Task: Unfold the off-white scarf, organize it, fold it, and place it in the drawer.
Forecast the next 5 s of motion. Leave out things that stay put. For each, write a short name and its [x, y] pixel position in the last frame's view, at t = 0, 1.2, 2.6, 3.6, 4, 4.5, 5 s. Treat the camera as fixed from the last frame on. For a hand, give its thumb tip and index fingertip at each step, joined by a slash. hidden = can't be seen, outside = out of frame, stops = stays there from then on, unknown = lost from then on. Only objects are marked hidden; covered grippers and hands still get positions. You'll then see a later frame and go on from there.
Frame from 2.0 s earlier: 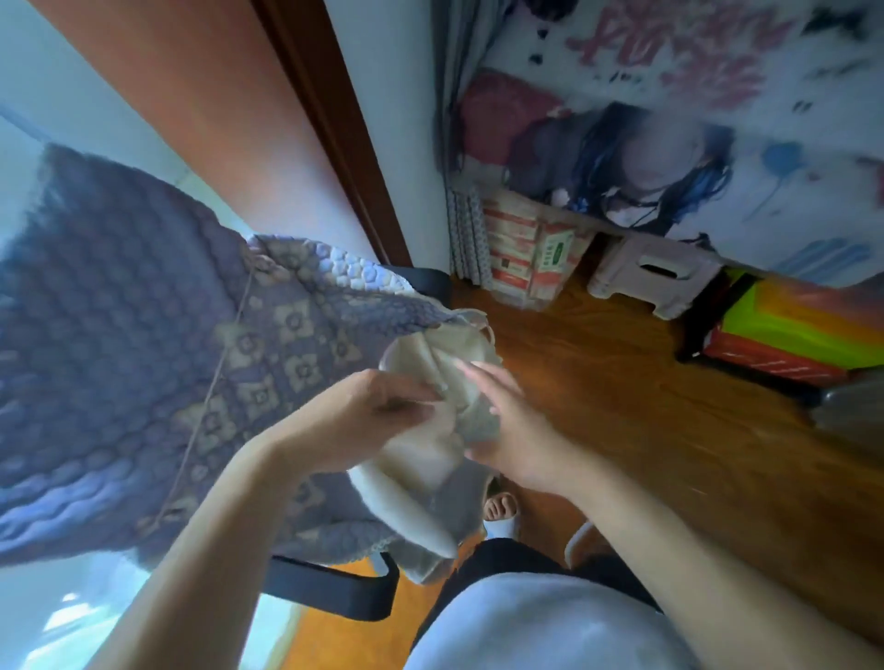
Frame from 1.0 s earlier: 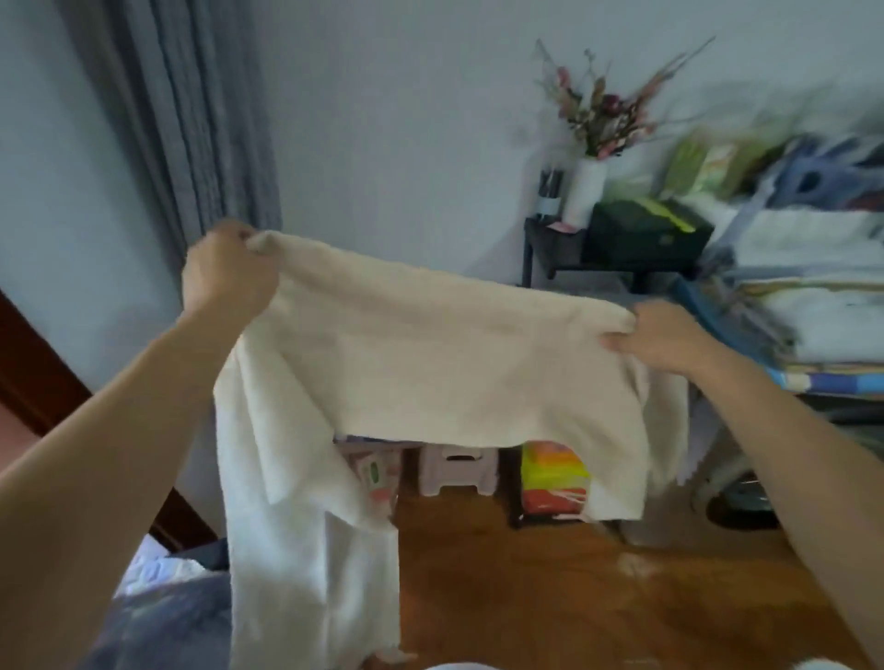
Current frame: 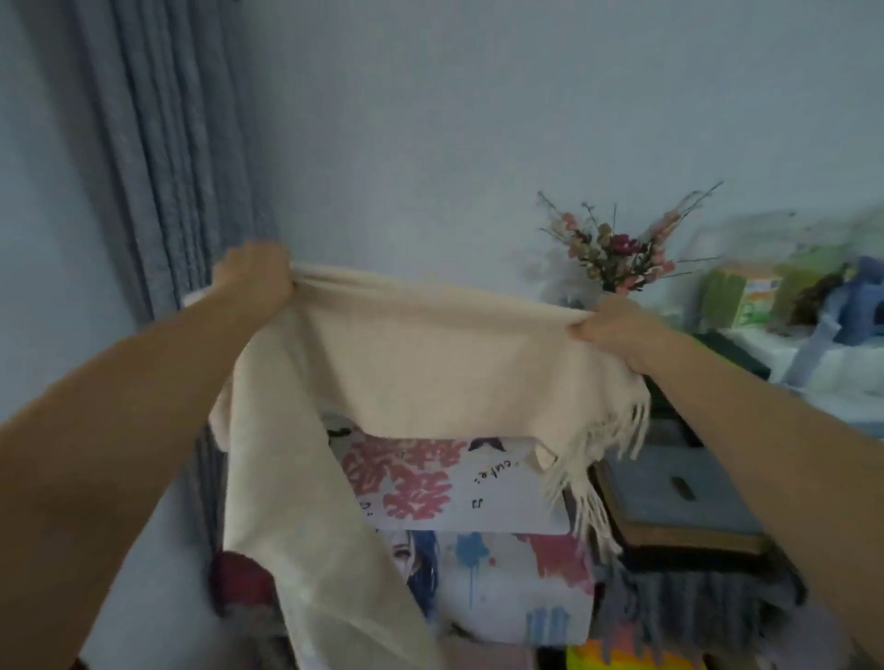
off-white fringed scarf: [345, 373] [449, 425] [516, 474] [440, 455] [443, 446] [458, 377] [482, 465]
left hand: [275, 271]/[272, 267] [383, 388]/[383, 389] [469, 498]/[476, 489] [396, 428]/[401, 429] [328, 451]/[334, 451] [301, 327]/[309, 327] [301, 542]/[308, 517]
right hand: [569, 326]/[580, 331] [608, 386]/[603, 385] [672, 483]/[680, 454] [468, 438]/[478, 402] [462, 402]/[443, 396] [498, 331]/[493, 320] [517, 559]/[507, 525]

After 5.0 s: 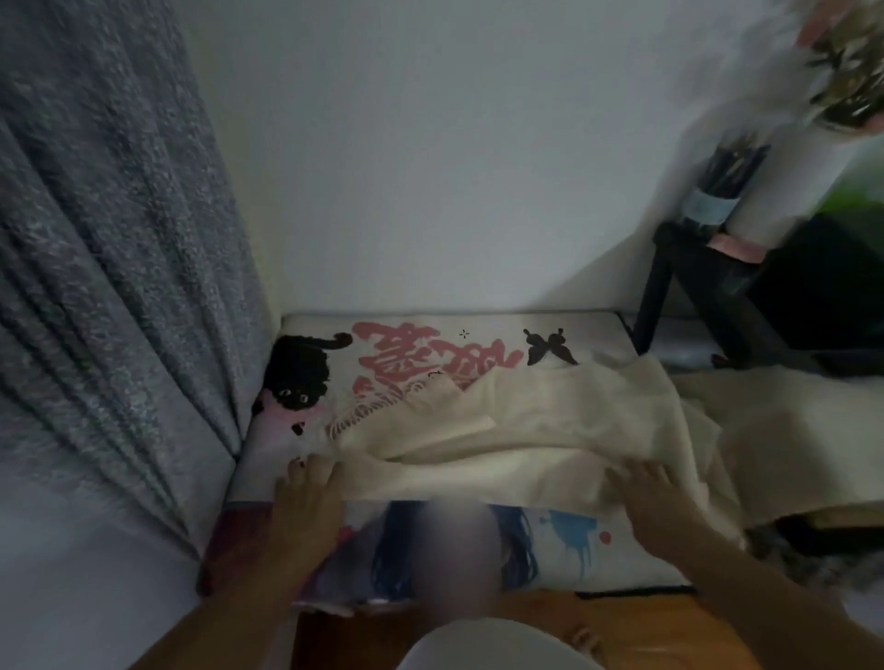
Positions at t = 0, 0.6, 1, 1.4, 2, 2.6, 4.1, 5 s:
off-white fringed scarf: [594, 428] [581, 433] [565, 445] [546, 446] [535, 447] [533, 453] [566, 468] [719, 463]
left hand: [334, 555]/[333, 509] [335, 484]/[327, 502] [340, 468]/[316, 449] [294, 422]/[263, 402] [326, 452]/[331, 438] [308, 454]/[322, 434] [536, 569]/[542, 523] [883, 506]/[836, 440]
right hand: [658, 563]/[625, 503] [577, 536]/[561, 499] [548, 532]/[527, 501] [552, 542]/[547, 495] [550, 567]/[547, 513] [541, 561]/[540, 492] [710, 522]/[695, 502] outside

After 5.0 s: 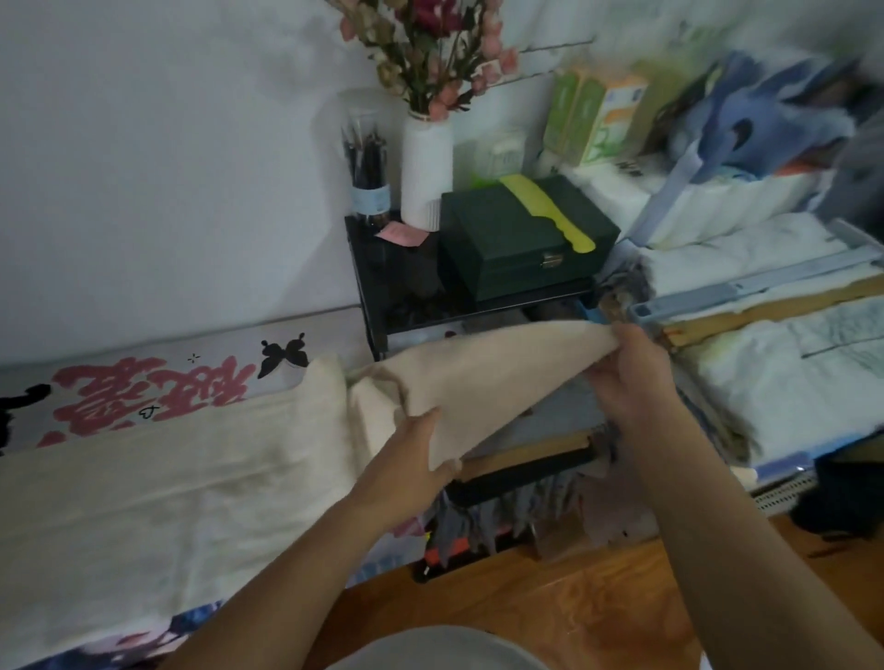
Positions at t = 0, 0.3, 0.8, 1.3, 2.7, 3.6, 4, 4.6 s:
off-white fringed scarf: [318, 449] [381, 420] [282, 505] [136, 493] [164, 491] [182, 502] [168, 509] [182, 498]
left hand: [460, 453]/[441, 400] [507, 412]/[499, 355] [283, 406]/[245, 327] unknown
right hand: [608, 328]/[597, 328] [782, 214]/[742, 222] [212, 337]/[217, 362] [310, 496]/[301, 497] [275, 467]/[303, 436] [277, 558]/[264, 511] [245, 569]/[244, 525] [239, 557]/[232, 535]

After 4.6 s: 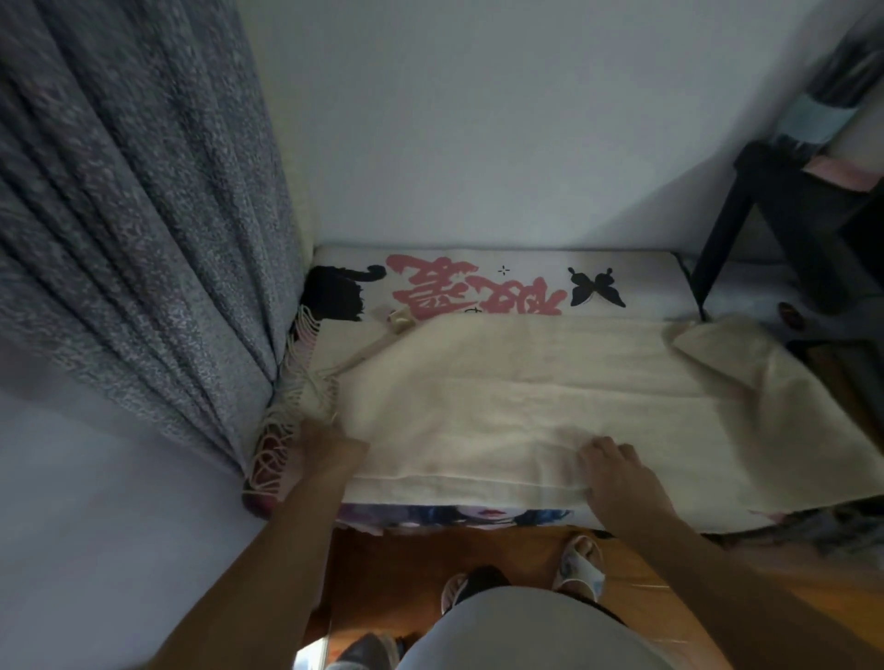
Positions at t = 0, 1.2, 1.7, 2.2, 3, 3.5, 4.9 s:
off-white fringed scarf: [539, 407] [523, 409] [525, 416] [532, 425] [522, 417] [510, 416] [531, 415]
left hand: [369, 443]/[322, 433] [297, 455]/[299, 458] [256, 452]/[251, 435] [301, 490]/[281, 468] [351, 389]/[351, 381] [341, 343]/[344, 331] [326, 497]/[312, 497]
right hand: [597, 481]/[583, 457] [588, 495]/[560, 468] [614, 474]/[595, 453] [626, 513]/[598, 477] [557, 362]/[535, 354] [540, 332]/[537, 326] [527, 507]/[518, 473]

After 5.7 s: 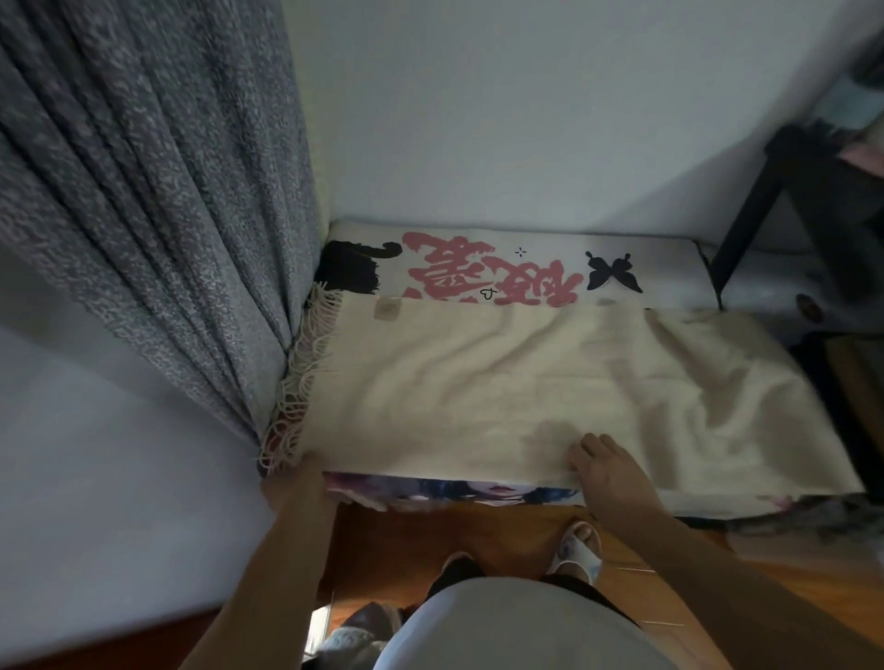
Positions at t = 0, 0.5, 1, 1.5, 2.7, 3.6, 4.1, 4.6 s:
off-white fringed scarf: [546, 394] [522, 396] [536, 399] [547, 394] [509, 388] [522, 392] [528, 387] [539, 391]
left hand: [316, 451]/[302, 458] [470, 468]/[467, 434] [535, 461]/[529, 426] [547, 453]/[542, 423] [378, 352]/[356, 312] [528, 363]/[512, 328] [570, 366]/[562, 328] [584, 374]/[571, 340]
right hand: [597, 497]/[576, 474] [731, 481]/[722, 455] [733, 412]/[711, 387] [760, 398]/[775, 363] [573, 415]/[567, 373] [712, 330]/[707, 297] [724, 318]/[725, 296] [703, 382]/[717, 356]

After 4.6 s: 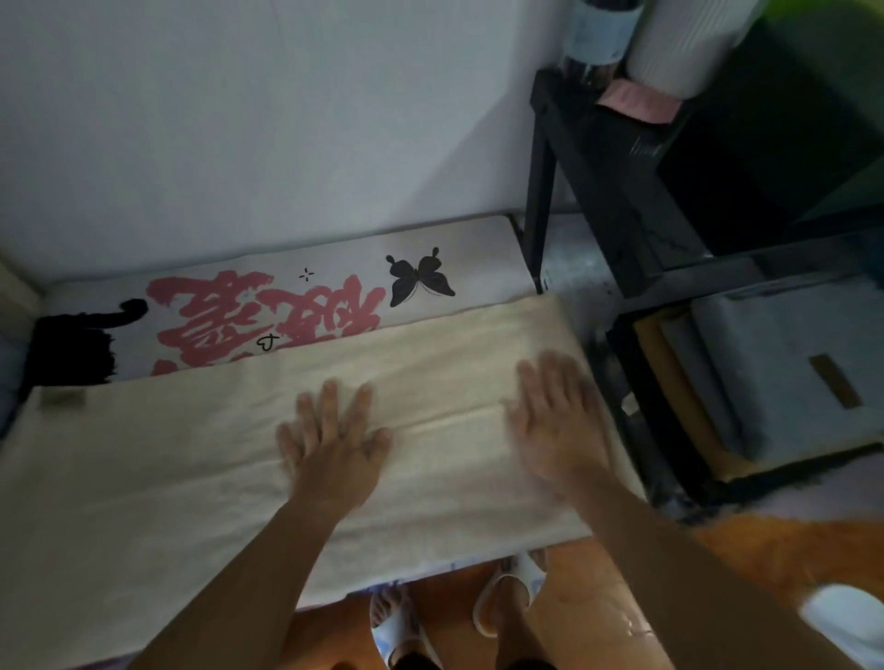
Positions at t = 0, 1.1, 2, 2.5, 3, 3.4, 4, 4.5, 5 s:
off-white fringed scarf: [325, 470] [355, 448] [273, 486] [270, 502] [276, 494] [278, 490] [274, 491] [283, 493] [295, 487]
left hand: [384, 426]/[365, 384] [481, 469]/[465, 408] [189, 542]/[201, 534] [169, 574]/[157, 558] [120, 513]/[125, 511] [128, 430]/[126, 426] [218, 537]/[210, 486] [218, 485]/[200, 437] [241, 451]/[224, 410]
right hand: [519, 400]/[534, 359] [730, 273]/[733, 278] [254, 539]/[257, 490] [418, 504]/[411, 457] [427, 503]/[425, 451] [436, 508]/[425, 453] [440, 491]/[456, 445] [431, 503]/[451, 495] [356, 386]/[375, 346]

